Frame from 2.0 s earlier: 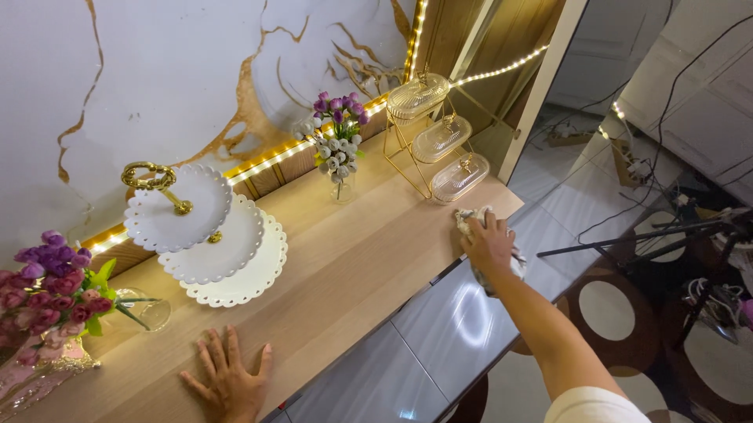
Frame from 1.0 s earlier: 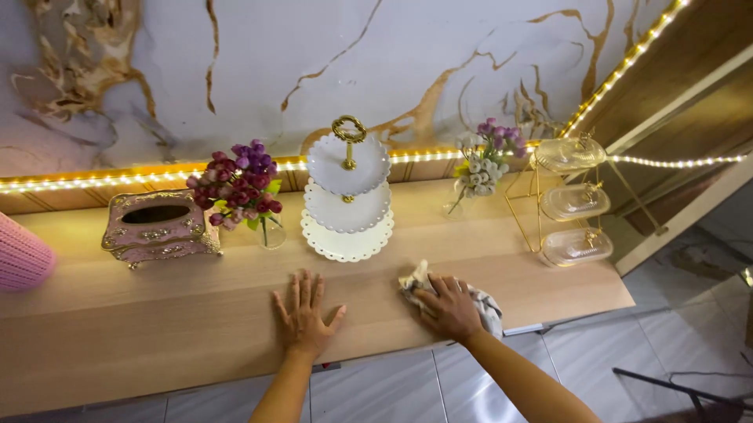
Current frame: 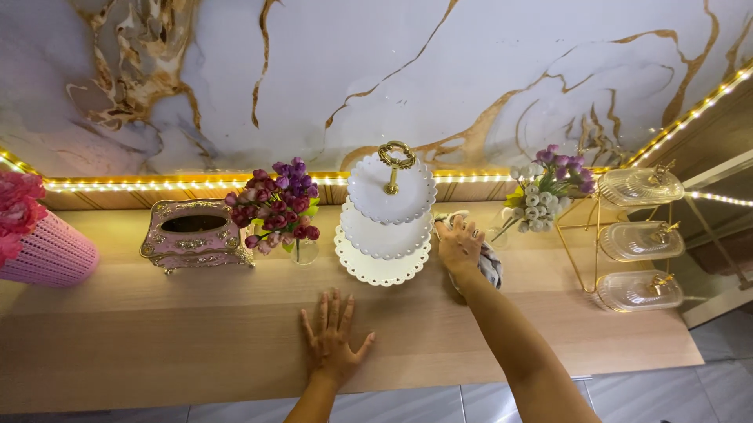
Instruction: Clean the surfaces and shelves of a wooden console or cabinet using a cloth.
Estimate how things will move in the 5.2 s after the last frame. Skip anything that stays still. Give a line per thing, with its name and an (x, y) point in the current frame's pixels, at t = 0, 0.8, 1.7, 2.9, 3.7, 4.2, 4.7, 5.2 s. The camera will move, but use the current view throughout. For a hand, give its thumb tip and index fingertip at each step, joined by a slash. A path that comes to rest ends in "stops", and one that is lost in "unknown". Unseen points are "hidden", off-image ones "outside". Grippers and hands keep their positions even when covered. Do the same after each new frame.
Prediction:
white and grey patterned cloth: (480, 256) (476, 242) (481, 253) (559, 259) (476, 342) (482, 320) (539, 326) (386, 332)
left hand: (372, 335)/(349, 294) (374, 331)/(352, 290) (374, 328)/(352, 289) (374, 330)/(355, 289) (372, 328)/(350, 289) (377, 328)/(354, 288) (376, 326)/(348, 287) (265, 316)/(227, 292)
right hand: (444, 234)/(440, 229) (439, 222)/(435, 217) (441, 233)/(443, 218) (514, 233)/(536, 219) (425, 323)/(426, 301) (430, 301)/(428, 284) (488, 300)/(497, 286) (333, 316)/(334, 298)

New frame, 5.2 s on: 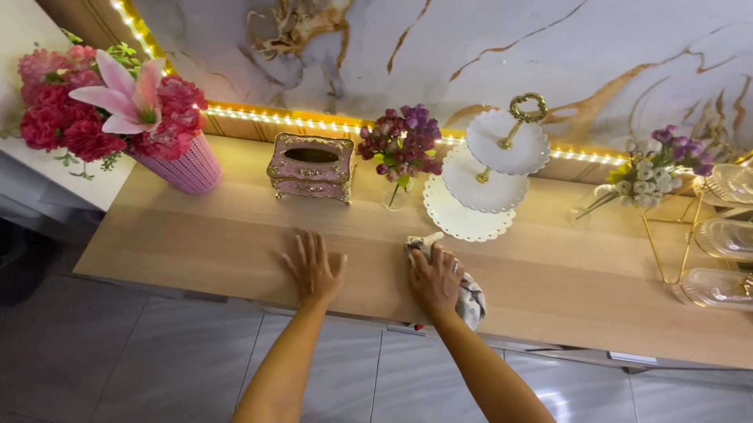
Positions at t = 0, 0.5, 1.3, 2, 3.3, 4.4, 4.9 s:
white and grey patterned cloth: (462, 289) (407, 260) (357, 242) (530, 304) (416, 277) (507, 296) (429, 268)
left hand: (347, 257)/(318, 230) (314, 248)/(279, 227) (296, 246)/(273, 229) (312, 244)/(279, 227) stops
right hand: (413, 267)/(416, 250) (358, 246)/(359, 233) (303, 244)/(303, 225) (475, 296)/(476, 278) (370, 282)/(369, 263) (454, 301)/(451, 280) (379, 281)/(374, 265)

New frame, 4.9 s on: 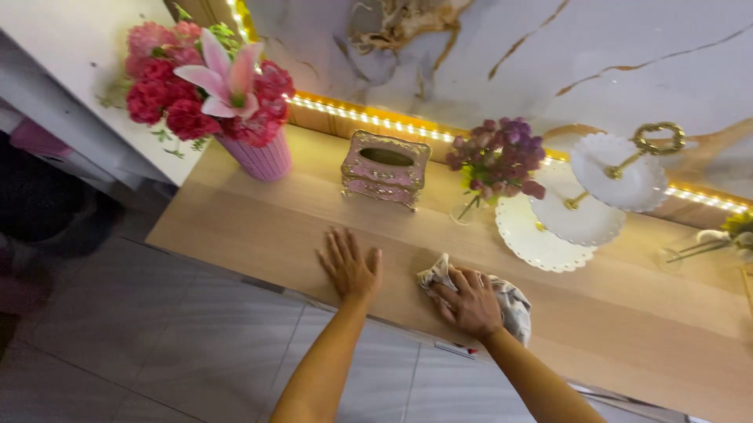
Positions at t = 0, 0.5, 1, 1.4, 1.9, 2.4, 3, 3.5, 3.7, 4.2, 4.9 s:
white and grey patterned cloth: (497, 296) (390, 278) (346, 250) (337, 203) (310, 219) (276, 196) (270, 226) (262, 231) (310, 233) (466, 278) (445, 280)
left hand: (377, 250)/(345, 228) (269, 223)/(234, 206) (258, 224)/(219, 210) (257, 221)/(219, 207) (248, 221)/(219, 207) (244, 219)/(217, 204) (214, 222)/(185, 217) (211, 226)/(187, 217) (242, 223)/(217, 209) (264, 226)/(232, 209) (270, 228)/(240, 208)
right hand: (439, 300)/(435, 283) (333, 280)/(332, 262) (294, 249)/(291, 230) (289, 193)/(293, 180) (263, 228)/(258, 214) (224, 205)/(224, 193) (220, 238)/(211, 222) (209, 238)/(202, 219) (260, 233)/(258, 217) (417, 252)/(425, 237) (386, 265)/(388, 248)

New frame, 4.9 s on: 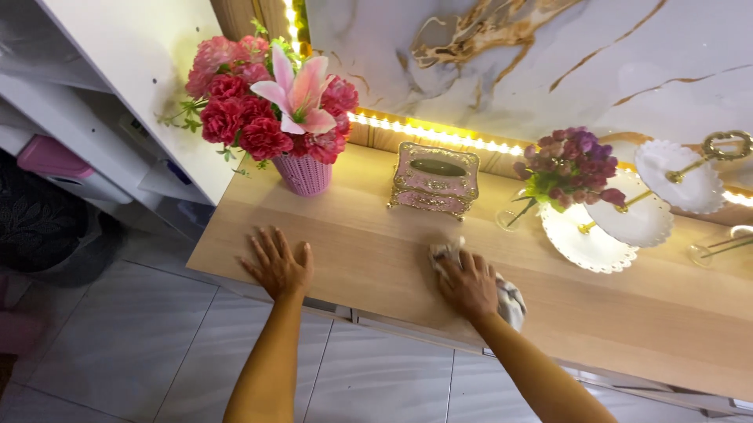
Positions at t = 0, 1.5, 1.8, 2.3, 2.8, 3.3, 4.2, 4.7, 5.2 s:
white and grey patterned cloth: (498, 290) (520, 314) (513, 267) (515, 269) (556, 294) (521, 285) (433, 295) (458, 302) (488, 302)
left hand: (305, 244)/(272, 225) (416, 260)/(386, 235) (417, 259)/(388, 234) (418, 258)/(388, 232) (417, 257)/(387, 233) (414, 255)/(380, 232) (329, 242)/(302, 221) (331, 242)/(302, 220) (357, 251)/(324, 228)
right hand: (434, 278)/(434, 260) (465, 294)/(466, 272) (460, 261)/(465, 239) (458, 257)/(466, 235) (493, 287)/(495, 266) (459, 276)/(455, 261) (377, 303)/(371, 281) (404, 311)/(399, 295) (433, 307)/(429, 291)

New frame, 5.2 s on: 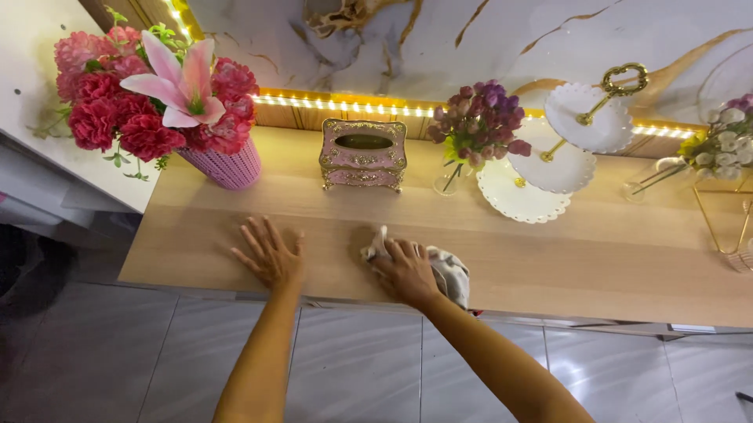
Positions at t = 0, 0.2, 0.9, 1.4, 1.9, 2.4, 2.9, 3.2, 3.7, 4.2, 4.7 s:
white and grey patterned cloth: (435, 264) (492, 280) (517, 249) (523, 250) (541, 260) (555, 270) (620, 290) (578, 290) (620, 269) (625, 261) (621, 282)
left hand: (304, 232)/(267, 213) (375, 231)/(342, 209) (396, 237)/(368, 213) (397, 236)/(369, 212) (397, 237)/(370, 212) (397, 239)/(370, 214) (398, 240)/(373, 214) (398, 239)/(372, 214) (395, 242)/(370, 215) (397, 246)/(372, 218) (396, 239)/(371, 212)
right hand: (383, 277)/(378, 262) (435, 289)/(428, 273) (458, 252)/(456, 237) (464, 259)/(460, 244) (481, 273)/(475, 257) (494, 277)/(488, 263) (549, 279)/(548, 264) (522, 288)/(524, 273) (564, 263)/(567, 248) (568, 254)/(570, 238) (566, 262)/(571, 247)

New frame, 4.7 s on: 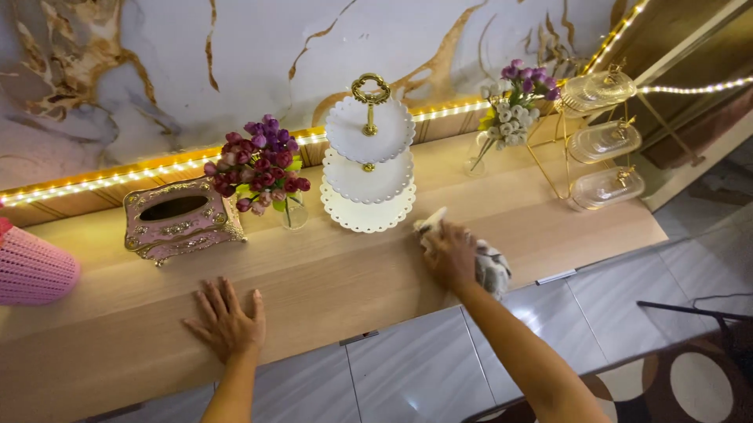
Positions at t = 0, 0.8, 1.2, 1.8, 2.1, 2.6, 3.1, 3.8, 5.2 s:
white and grey patterned cloth: (480, 257) (519, 280) (521, 263) (546, 251) (540, 221) (458, 188) (470, 198) (530, 247) (683, 267)
left hand: (257, 294)/(221, 275) (343, 270)/(310, 246) (400, 263)/(373, 232) (401, 258)/(374, 226) stops
right hand: (431, 255)/(431, 239) (465, 282)/(463, 269) (472, 256)/(473, 239) (497, 224)/(503, 209) (494, 202)/(502, 191) (419, 176)/(420, 167) (429, 189)/(428, 175) (486, 234)/(490, 225) (629, 238)/(637, 226)

